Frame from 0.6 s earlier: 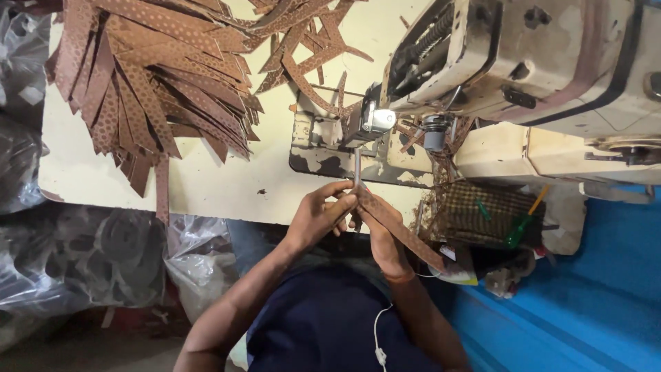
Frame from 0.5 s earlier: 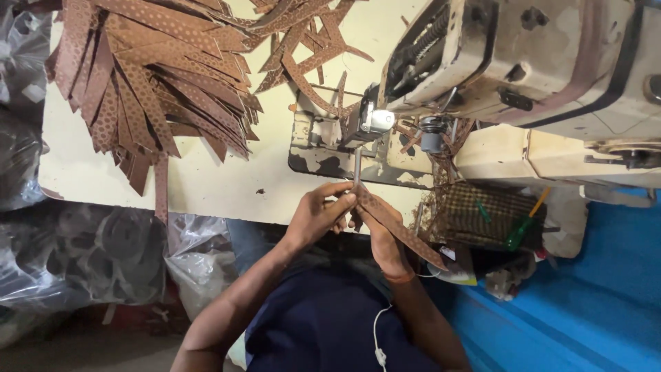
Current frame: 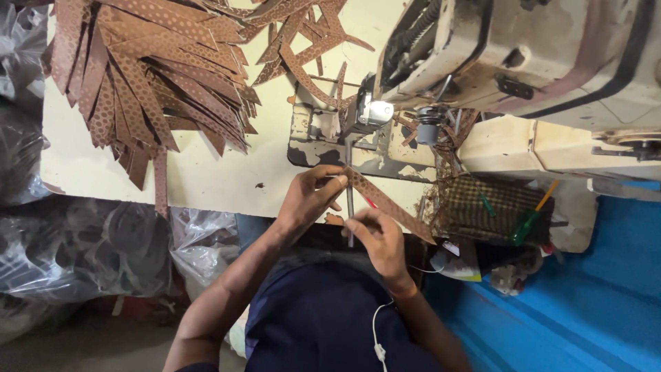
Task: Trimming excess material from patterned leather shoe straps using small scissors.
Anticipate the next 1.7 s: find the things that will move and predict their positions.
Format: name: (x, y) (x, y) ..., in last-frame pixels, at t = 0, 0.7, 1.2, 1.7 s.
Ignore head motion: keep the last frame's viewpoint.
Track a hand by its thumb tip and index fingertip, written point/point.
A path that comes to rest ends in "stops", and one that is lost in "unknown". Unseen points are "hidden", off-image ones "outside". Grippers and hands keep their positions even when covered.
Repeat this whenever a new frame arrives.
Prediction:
brown patterned leather strap: (382, 202) (371, 216) (368, 223) (369, 228)
left hand: (343, 180)/(347, 177) (358, 215)/(363, 206) (356, 218)/(353, 212) (355, 222)/(349, 215)
right hand: (354, 225)/(349, 221) (367, 199)/(367, 193) (365, 199)/(373, 194) (368, 187)/(379, 180)

